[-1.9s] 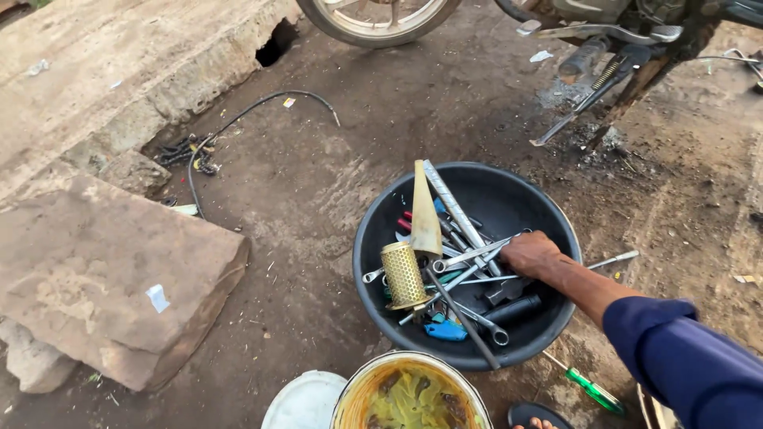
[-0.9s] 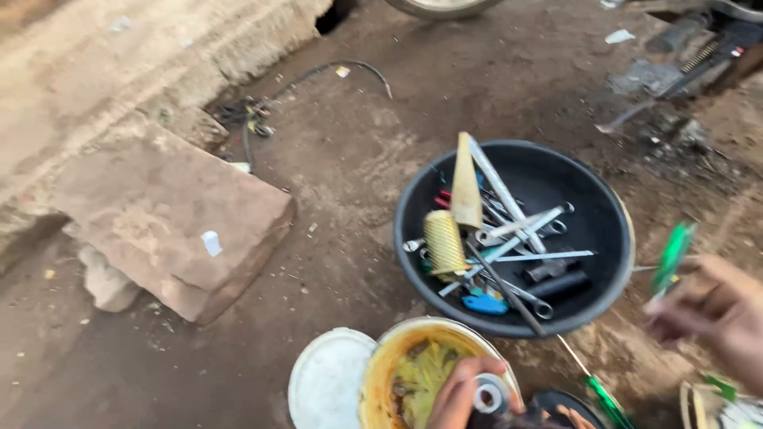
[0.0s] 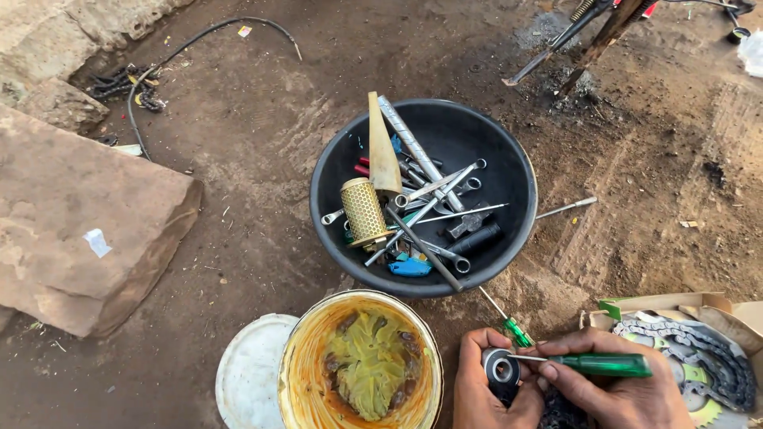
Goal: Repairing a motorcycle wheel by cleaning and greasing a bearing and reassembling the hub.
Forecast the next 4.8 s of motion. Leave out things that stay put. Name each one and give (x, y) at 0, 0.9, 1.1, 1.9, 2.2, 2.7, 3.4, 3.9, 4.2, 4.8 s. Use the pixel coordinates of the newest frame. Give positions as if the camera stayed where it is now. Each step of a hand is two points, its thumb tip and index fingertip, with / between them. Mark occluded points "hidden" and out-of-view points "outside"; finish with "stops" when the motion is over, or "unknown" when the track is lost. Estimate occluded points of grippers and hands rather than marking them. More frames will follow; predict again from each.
steel ball bearing: (501, 368) (491, 350) (492, 347) (521, 371) (483, 362) (388, 369) (395, 404) (298, 414) (301, 424) outside
small green-handled screwdriver: (590, 363) (547, 413) (550, 418) (595, 371) (585, 344) (460, 235) hidden hidden hidden hidden
black bearing seal ring: (501, 368) (490, 349) (491, 346) hidden hidden hidden (515, 331) stops
left hand: (538, 377)/(508, 345) (516, 371)/(490, 327) (509, 383)/(496, 325) (502, 328)/(514, 339) (457, 330)/(491, 336) (351, 371)/(389, 326) (339, 395)/(377, 365) (270, 414)/(291, 382) outside/(299, 398) outside
right hand: (555, 369)/(551, 350) (512, 386)/(509, 358) (519, 390)/(513, 357) (564, 347)/(559, 327) (557, 348)/(564, 337) (475, 306)/(486, 274) outside (696, 323)/(666, 294) (467, 336)/(427, 318) (438, 418)/(419, 383)

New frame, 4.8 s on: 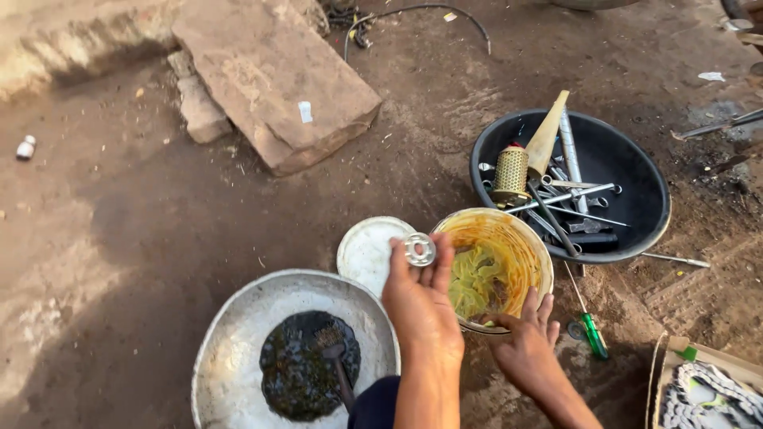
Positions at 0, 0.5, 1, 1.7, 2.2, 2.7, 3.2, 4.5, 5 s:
steel ball bearing: (418, 250) (374, 248) (382, 248) (404, 247) (407, 242) (487, 243) (482, 238) (499, 243) (485, 240)
left hand: (394, 243)/(421, 238) (349, 250)/(372, 240) (358, 247)/(383, 241) (387, 242)/(403, 241) (390, 244)/(408, 244) (467, 246)/(480, 237) (465, 247)/(478, 240) (476, 247)/(493, 240) (465, 247)/(477, 240)
right hand: (499, 338)/(490, 311) (497, 285)/(490, 267) (444, 256)/(439, 237) (477, 255)/(479, 253) (472, 258)/(467, 261) (512, 319)/(517, 229) (512, 335)/(503, 250) (514, 316)/(524, 227) (531, 321)/(532, 239)

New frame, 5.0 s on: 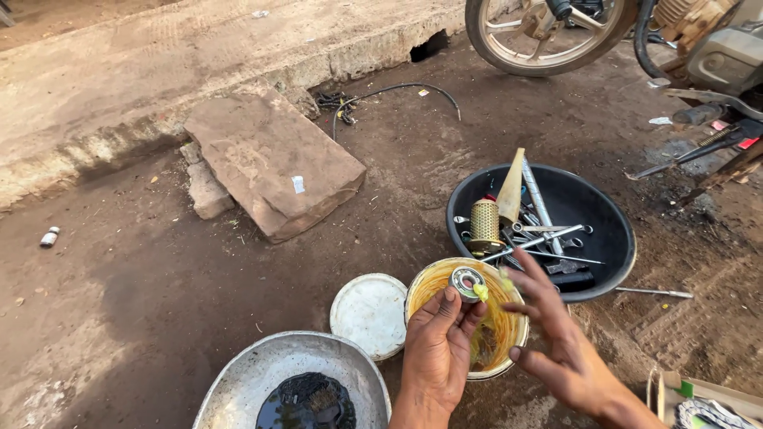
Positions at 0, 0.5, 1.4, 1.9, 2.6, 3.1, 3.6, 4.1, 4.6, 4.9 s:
steel ball bearing: (467, 284) (467, 283) (478, 289) (479, 286) (507, 303) (488, 289) (498, 303) (494, 306) (488, 299) (488, 305)
left hand: (450, 291)/(461, 284) (453, 293)/(462, 284) (472, 297)/(478, 285) (477, 299)/(475, 282) (504, 312)/(506, 298) (485, 302)/(484, 284) (482, 303)/(494, 297) (479, 299)/(494, 301) (475, 298)/(487, 292) (470, 298)/(484, 298)
right hand: (516, 355)/(504, 279) (522, 370)/(483, 305) (527, 332)/(505, 262) (527, 357)/(498, 307) (534, 355)/(504, 267) (506, 378)/(500, 291) (525, 374)/(495, 293) (535, 347)/(507, 288) (532, 355)/(513, 279) (516, 372)/(484, 290)

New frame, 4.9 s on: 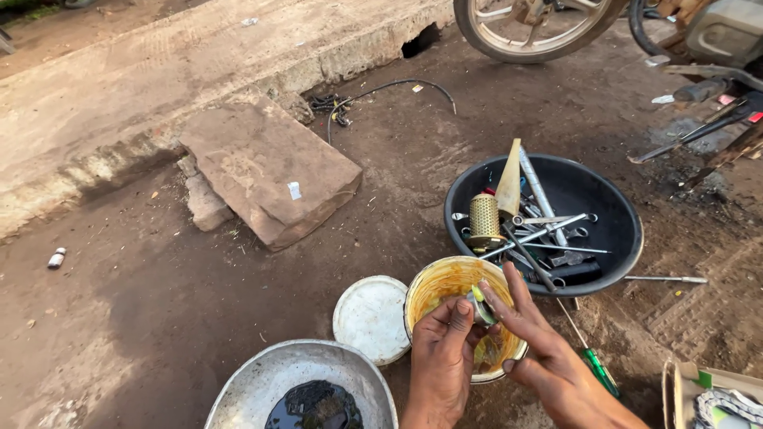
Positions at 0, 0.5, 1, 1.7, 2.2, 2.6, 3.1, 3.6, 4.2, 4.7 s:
right hand: (515, 376)/(479, 291) (524, 364)/(491, 289) (538, 365)/(490, 307) (535, 359)/(485, 314) (549, 345)/(500, 292) (550, 390)/(497, 334) (524, 392)/(498, 295) (545, 372)/(517, 286) (552, 396)/(495, 319) (535, 361)/(497, 294)

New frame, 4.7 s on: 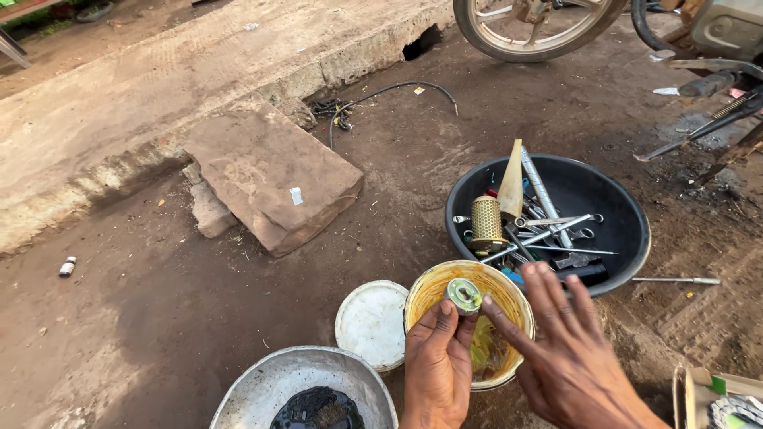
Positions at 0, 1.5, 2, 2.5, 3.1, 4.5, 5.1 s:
steel ball bearing: (464, 296) (490, 314) (489, 311) (492, 315) (498, 323) (488, 320) (484, 317)
left hand: (447, 303)/(457, 293) (477, 321)/(483, 305) (484, 324)/(484, 304) (481, 321)/(488, 307) (489, 321)/(499, 312) (463, 315)/(477, 315) (469, 315)/(480, 307)
right hand: (527, 360)/(487, 293) (534, 378)/(500, 290) (531, 387)/(509, 294) (536, 387)/(491, 317) (541, 366)/(501, 298) (534, 387)/(484, 324) (549, 363)/(497, 308)

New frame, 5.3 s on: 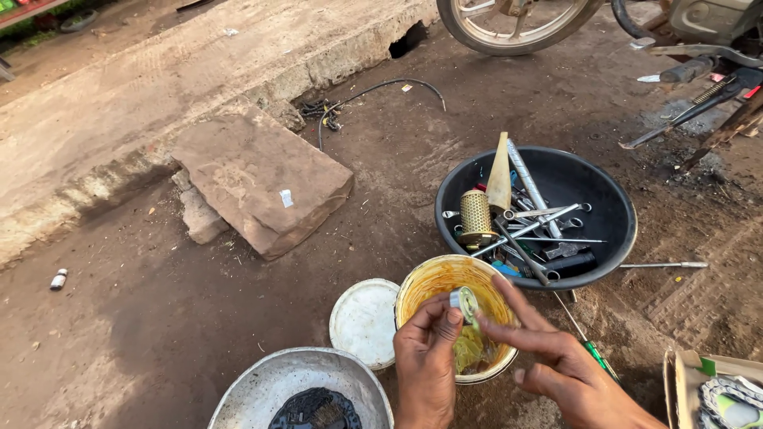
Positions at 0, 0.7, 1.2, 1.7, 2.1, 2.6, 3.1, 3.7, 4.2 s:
steel ball bearing: (465, 306) (459, 299) (461, 300) (465, 304) (463, 299) (461, 298) (467, 306) (479, 312) (484, 323)
left hand: (455, 312)/(459, 298) (436, 306)/(451, 295) (438, 307)/(453, 295) (438, 305)/(456, 293) (440, 308)/(452, 297) (438, 304)/(454, 293) (438, 303)/(458, 295) (449, 307)/(468, 305) (453, 308)/(473, 308)
right hand: (534, 382)/(481, 325) (510, 395)/(478, 309) (517, 370)/(483, 283) (523, 363)/(484, 283) (509, 373)/(472, 308) (519, 374)/(478, 295) (506, 391)/(472, 302) (509, 372)/(472, 307) (502, 367)/(499, 299)

